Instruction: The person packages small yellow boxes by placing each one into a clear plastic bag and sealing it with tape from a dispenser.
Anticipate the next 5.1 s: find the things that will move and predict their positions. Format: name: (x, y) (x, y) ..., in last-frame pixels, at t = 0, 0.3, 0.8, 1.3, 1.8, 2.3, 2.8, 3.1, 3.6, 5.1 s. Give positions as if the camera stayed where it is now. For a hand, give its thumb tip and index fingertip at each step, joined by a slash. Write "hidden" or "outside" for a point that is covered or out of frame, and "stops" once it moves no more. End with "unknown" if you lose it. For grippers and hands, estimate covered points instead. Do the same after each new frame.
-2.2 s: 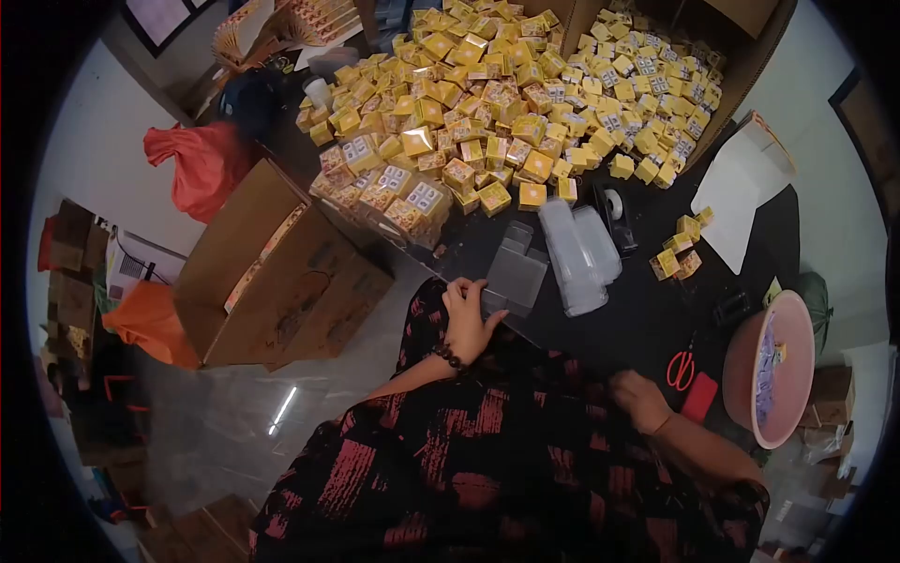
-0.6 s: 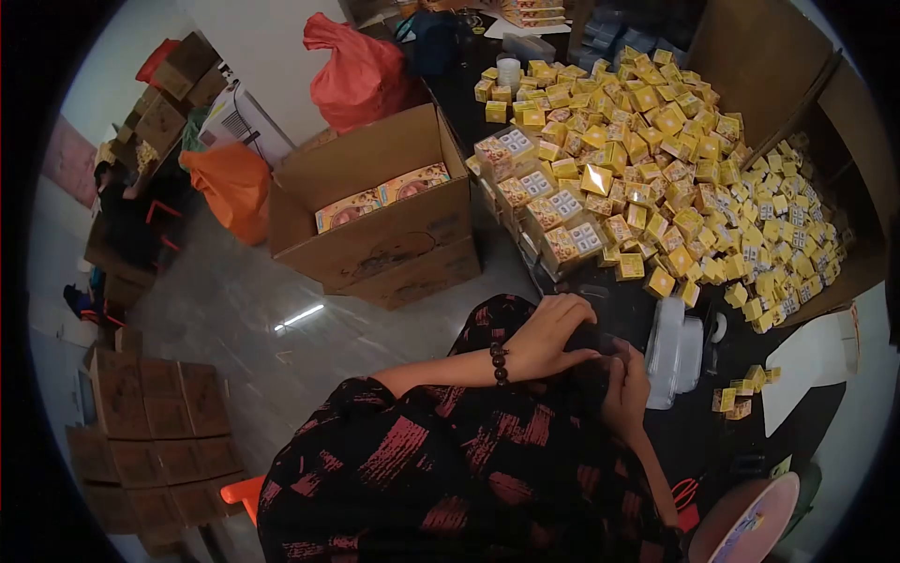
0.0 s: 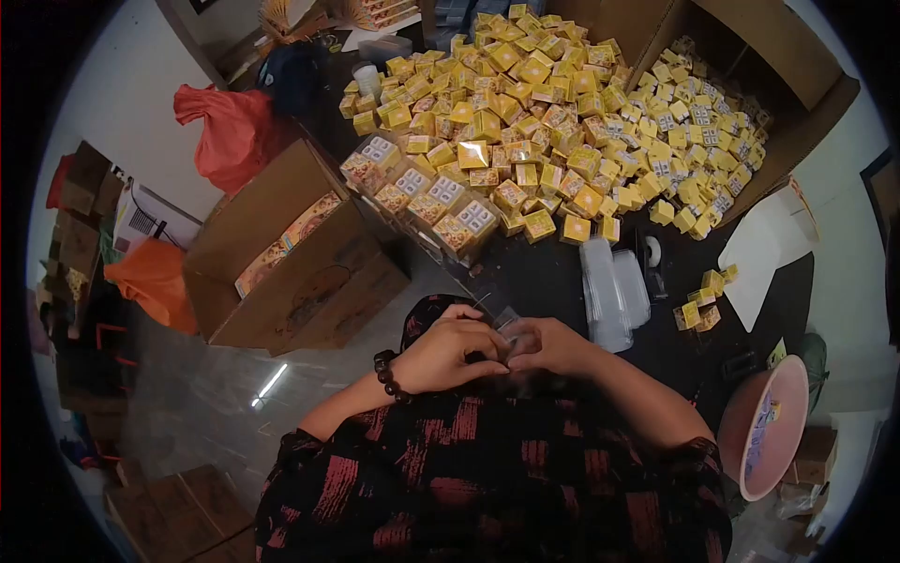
clear plastic sleeve: (509, 341) (456, 348) hidden hidden hidden hidden (445, 327) (472, 367) (459, 349) (508, 279)
stack of packaged yellow boxes: (420, 201) (420, 201) (412, 192) (402, 178) (400, 166) (385, 154) (392, 164) stops
yellow box: hidden hidden hidden hidden hidden hidden hidden hidden (517, 241) (516, 335)
left hand: (501, 371)/(488, 367) (442, 334)/(439, 338) (405, 225)/(366, 209) (392, 218)/(352, 190) (388, 204)/(352, 176) (396, 204)/(348, 170) (423, 288)/(411, 291) (457, 370)/(460, 366) (448, 365)/(446, 355) (503, 327)/(488, 274)
right hand: (514, 370)/(501, 341) (490, 298)/(495, 270) (449, 250)/(462, 239) (433, 235)/(447, 229) (419, 223)/(437, 220) (403, 199)/(408, 156) (446, 331)/(440, 307) (474, 302)/(480, 265) (524, 249)/(528, 220) (517, 347)/(516, 297)

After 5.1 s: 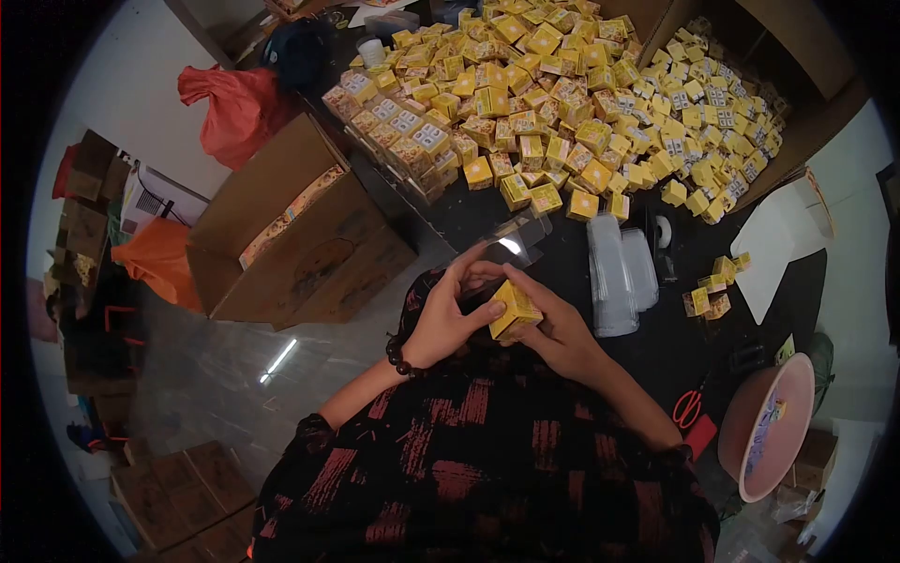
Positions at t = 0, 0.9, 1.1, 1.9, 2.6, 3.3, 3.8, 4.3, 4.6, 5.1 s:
clear plastic sleeve: (509, 253) (521, 271) (524, 273) (524, 285) (495, 337) (514, 294) (505, 303) (506, 306) (503, 330) (512, 336)
yellow box: (513, 311) (527, 262) (529, 270) (524, 292) (460, 331) (494, 308) (490, 318) (504, 337) (501, 354) (506, 357)
small yellow and white box: hidden hidden hidden hidden (661, 162) (515, 294) (509, 301) (509, 302) (504, 326) (516, 324)
left hand: (500, 302)/(486, 246) (502, 329)/(522, 294) (467, 309)/(469, 277) (513, 307)/(509, 257) (465, 341)/(484, 308) (522, 322)/(526, 260) (515, 340)/(517, 276) (493, 304)/(524, 281) (491, 300)/(529, 299) (524, 349)/(543, 299)
right hand: (513, 324)/(514, 271) (548, 272)/(549, 245) (553, 271)/(562, 247) (532, 283)/(528, 271) (659, 174)/(669, 153) (544, 312)/(533, 279) (537, 314)/(528, 300) (536, 313)/(543, 275) (523, 333)/(520, 313) (530, 322)/(527, 311)

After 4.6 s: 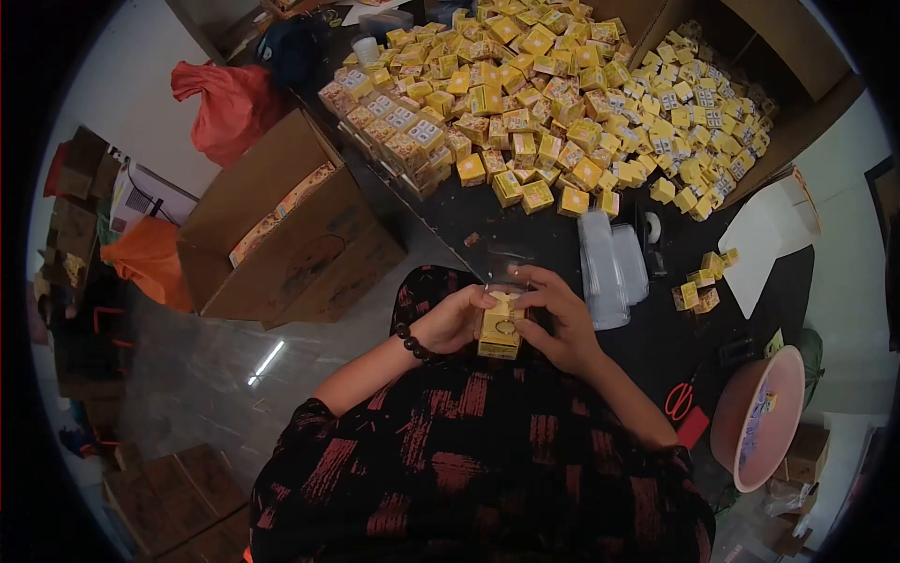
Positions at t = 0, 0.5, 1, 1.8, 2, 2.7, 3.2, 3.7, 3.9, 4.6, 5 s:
clear plastic sleeve: (499, 321) (509, 327) (524, 331) (560, 289) (563, 289) (561, 292) (566, 302) (575, 293) (579, 276) (583, 297) (578, 284)
yellow box: (498, 345) (503, 347) (518, 347) (549, 302) (552, 303) (551, 307) (557, 319) (571, 310) (580, 290) (582, 316) (580, 302)
small yellow and white box: (501, 317) (512, 315) (528, 323) (565, 283) (568, 282) (568, 285) (572, 294) (577, 282) (580, 269) (585, 285) (576, 269)
left hand: (488, 292)/(524, 291) (521, 340)/(538, 291) (535, 301)/(549, 292) (581, 262)/(586, 262) (585, 260)/(588, 260) (579, 263)/(581, 259) (582, 271)/(583, 266) (581, 263)/(586, 246) (588, 282)/(583, 225) (579, 257)/(599, 264) (550, 238)/(596, 252)
right hand: (519, 324)/(516, 303) (526, 312)/(523, 301) (546, 330)/(535, 304) (659, 272)/(664, 270) (658, 264)/(659, 265) (653, 268)/(652, 268) (650, 268)/(649, 266) (639, 286)/(639, 281) (633, 300)/(629, 299) (644, 264)/(644, 264) (652, 273)/(648, 273)

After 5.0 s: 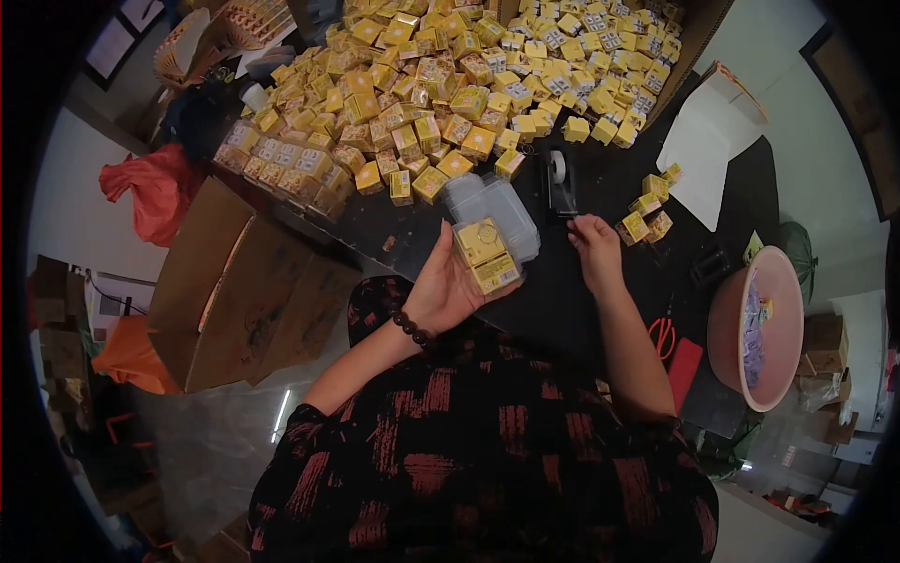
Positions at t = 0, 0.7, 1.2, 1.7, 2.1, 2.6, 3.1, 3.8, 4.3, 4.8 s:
clear plastic sleeve: (487, 256) (464, 247) (253, 139) hidden hidden hidden hidden hidden hidden hidden
yellow box: (495, 274) (474, 264) hidden hidden hidden hidden hidden hidden hidden hidden
small yellow and white box: (480, 242) (455, 234) hidden hidden hidden hidden hidden hidden hidden hidden
clear plastic sleeve: hidden hidden (491, 220) (463, 248) (446, 284) (430, 306) (366, 217) (436, 255) (452, 264) (436, 279)
yellow box: hidden hidden hidden hidden hidden hidden (398, 254) (462, 245) (460, 251) (439, 284)
left hand: (440, 221)/(497, 218) (416, 230)/(460, 216) (269, 139)/(258, 115) (461, 258)/(441, 226) (445, 296)/(440, 291) (427, 329)/(425, 330) (403, 269)/(363, 208) (409, 287)/(417, 255) (429, 342)/(447, 313) (436, 309)/(427, 258)
right hand: (581, 217)/(578, 218) (478, 278)/(485, 283) (503, 217)/(520, 200) (492, 263)/(492, 248) (477, 290)/(472, 280) (444, 224)/(438, 191) (413, 262)/(405, 227) (467, 256)/(468, 214) (475, 255)/(477, 228) (451, 288)/(451, 269)

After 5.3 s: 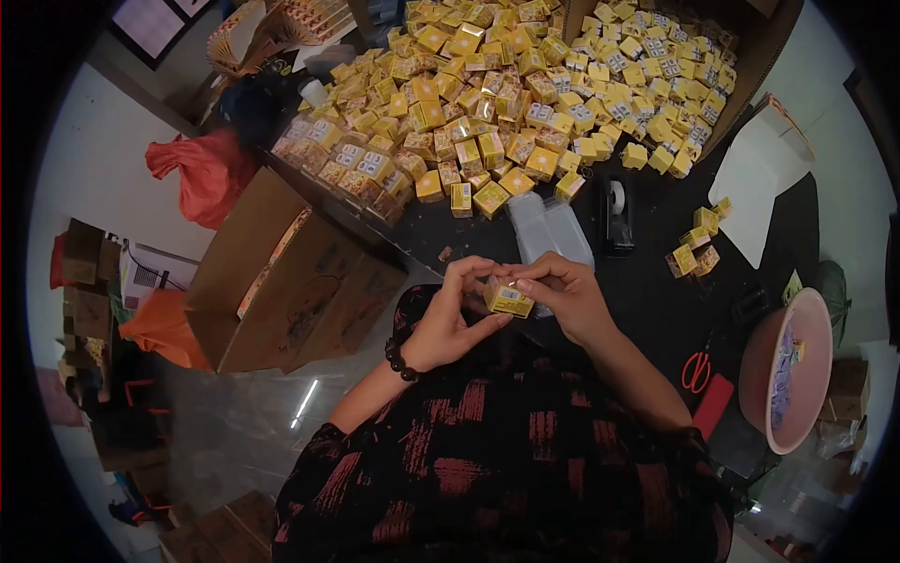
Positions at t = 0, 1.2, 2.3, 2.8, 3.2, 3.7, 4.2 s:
clear plastic sleeve: (508, 293) (517, 252) (511, 334) (515, 337) (514, 338) (512, 330) (516, 338)
yellow box: (510, 298) (493, 262) (515, 363) (512, 360) (510, 361) (507, 348) (512, 356)
small yellow and white box: hidden (547, 247) (511, 333) (516, 325) (517, 330) (515, 320) (520, 329)
left hand: (506, 321)/(490, 263) (500, 277)/(493, 220) (498, 309)/(534, 302) (521, 347)/(537, 301) (518, 347)/(537, 303) (516, 313)/(534, 291) (522, 320)/(541, 300)
right hand: (523, 283)/(518, 274) (553, 242)/(551, 230) (523, 343)/(520, 319) (528, 324)/(524, 309) (537, 326)/(525, 311) (632, 234)/(632, 232) (634, 233)/(632, 230)

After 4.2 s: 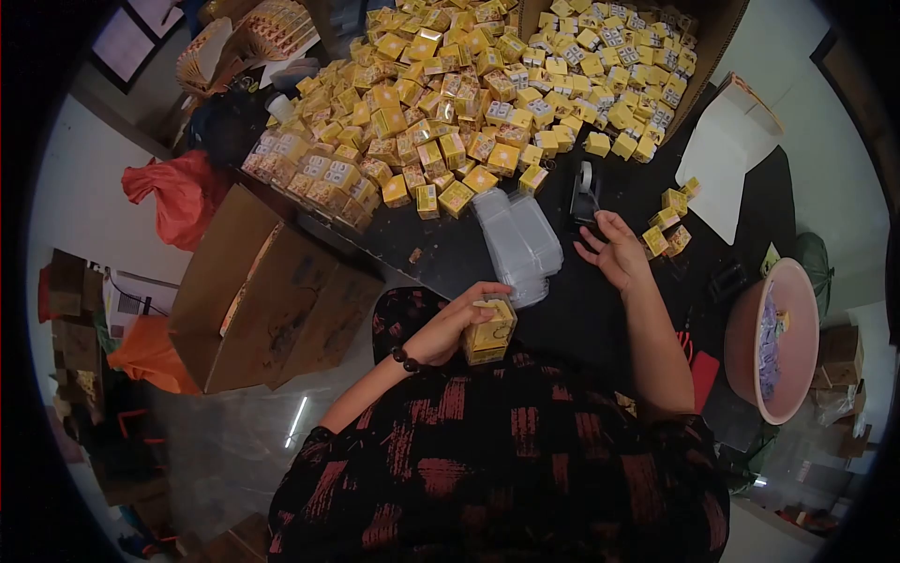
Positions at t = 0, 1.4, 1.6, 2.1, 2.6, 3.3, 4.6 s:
clear plastic sleeve: (488, 331) (487, 306) (485, 307) (466, 282) (458, 266) (457, 286) hidden
yellow box: (485, 349) (494, 324) (491, 326) (480, 299) (475, 282) (464, 301) hidden
small yellow and white box: (491, 321) (485, 296) (483, 297) (459, 268) (448, 256) (451, 273) hidden
stack of flat clear plastic sleeves: (509, 249) (509, 249) (509, 249) (509, 249) (509, 249) (509, 249) (459, 275)
left hand: (491, 312)/(510, 291) (475, 280)/(498, 270) (475, 283)/(498, 272) (424, 246)/(475, 247) (405, 250)/(459, 234) (416, 263)/(464, 260) (444, 272)/(439, 263)
right hand: (600, 219)/(598, 216) (586, 214)/(587, 216) (595, 210)/(593, 210) (591, 231)/(590, 233) (494, 292)/(491, 274) (483, 307)/(470, 292) (488, 317)/(489, 290)

